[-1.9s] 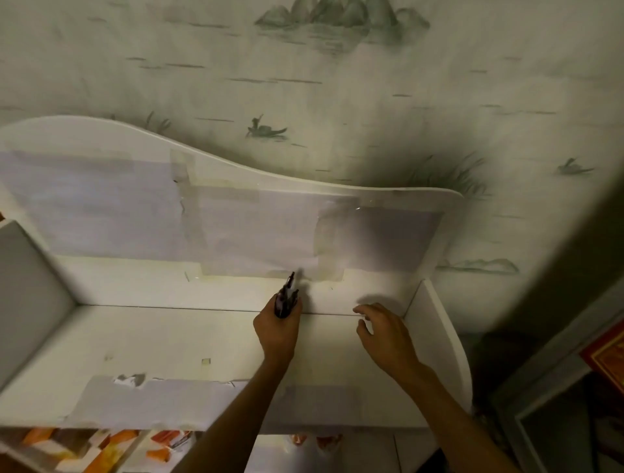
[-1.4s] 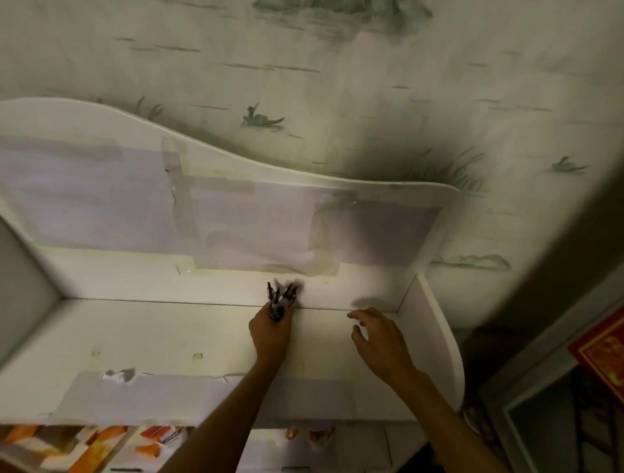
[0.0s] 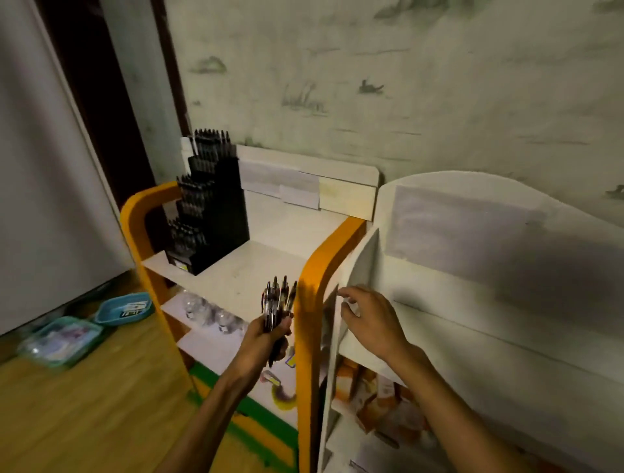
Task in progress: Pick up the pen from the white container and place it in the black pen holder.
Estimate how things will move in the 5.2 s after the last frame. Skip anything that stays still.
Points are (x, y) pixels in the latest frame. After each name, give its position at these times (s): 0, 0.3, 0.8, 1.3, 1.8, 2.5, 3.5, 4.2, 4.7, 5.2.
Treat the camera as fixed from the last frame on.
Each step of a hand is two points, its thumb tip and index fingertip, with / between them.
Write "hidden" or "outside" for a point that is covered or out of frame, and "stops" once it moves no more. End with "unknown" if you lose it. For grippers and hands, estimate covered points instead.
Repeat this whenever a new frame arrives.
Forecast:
bunch of black pens: (276, 310) (186, 296) (130, 254) (143, 230) (154, 220) (160, 222) (158, 214) (150, 215) (147, 213) (152, 214)
black pen: hidden hidden hidden hidden hidden hidden hidden (162, 216) (166, 226) (169, 237)
left hand: (287, 321)/(289, 329) (197, 303)/(200, 319) (137, 266)/(142, 277) (141, 243)/(143, 247) (153, 230)/(157, 225) (156, 229)/(163, 228) (156, 220)/(159, 220) (148, 217)/(156, 224) (148, 218)/(150, 218) (151, 220)/(152, 224)
right hand: (342, 305)/(335, 292) (256, 295)/(252, 285) (189, 260)/(190, 252) (183, 242)/(187, 235) (181, 229)/(186, 222) (170, 217)/(166, 221) (167, 227)/(168, 236) (168, 210)/(166, 213) (171, 217)/(171, 223) (173, 230)/(173, 238)

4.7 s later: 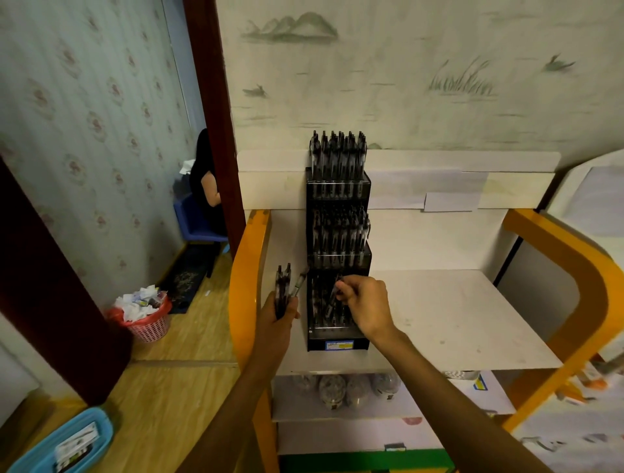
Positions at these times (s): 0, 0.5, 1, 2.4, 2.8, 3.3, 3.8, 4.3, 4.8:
bunch of black pens: (284, 292) (290, 290) (303, 290) (294, 287) (312, 290) (314, 297) (301, 293) (308, 290) hidden
black pen: (332, 298) (325, 313) hidden hidden hidden hidden hidden hidden hidden
black pen: hidden hidden (328, 282) (334, 311) hidden hidden hidden hidden hidden
black pen: hidden hidden hidden hidden hidden (347, 284) (354, 298) (348, 313) hidden
left hand: (293, 298)/(297, 297) (295, 299)/(302, 305) (313, 294)/(317, 295) (299, 289)/(309, 292) (321, 298)/(322, 296) (325, 302)/(323, 303) (306, 293)/(307, 306) (312, 298)/(312, 309) (333, 302)/(333, 308)
right hand: (339, 282)/(336, 291) (329, 300)/(332, 312) (336, 272)/(333, 275) (335, 301)/(344, 317) (342, 276)/(340, 286) (363, 270)/(355, 278) (359, 278)/(359, 287) (350, 302)/(353, 316) (350, 283)/(345, 285)

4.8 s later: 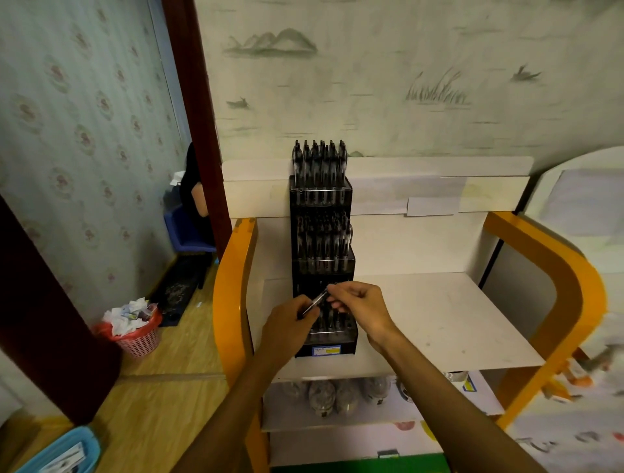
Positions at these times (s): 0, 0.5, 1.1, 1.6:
black pen: (316, 302) (337, 302) (342, 310) (339, 315)
left hand: (317, 307)/(317, 312) (313, 308)/(309, 302) (308, 306)/(304, 297) (310, 296)/(308, 287)
right hand: (332, 287)/(328, 289) (351, 275)/(349, 277) (344, 292)/(349, 300) (342, 304)/(347, 313)

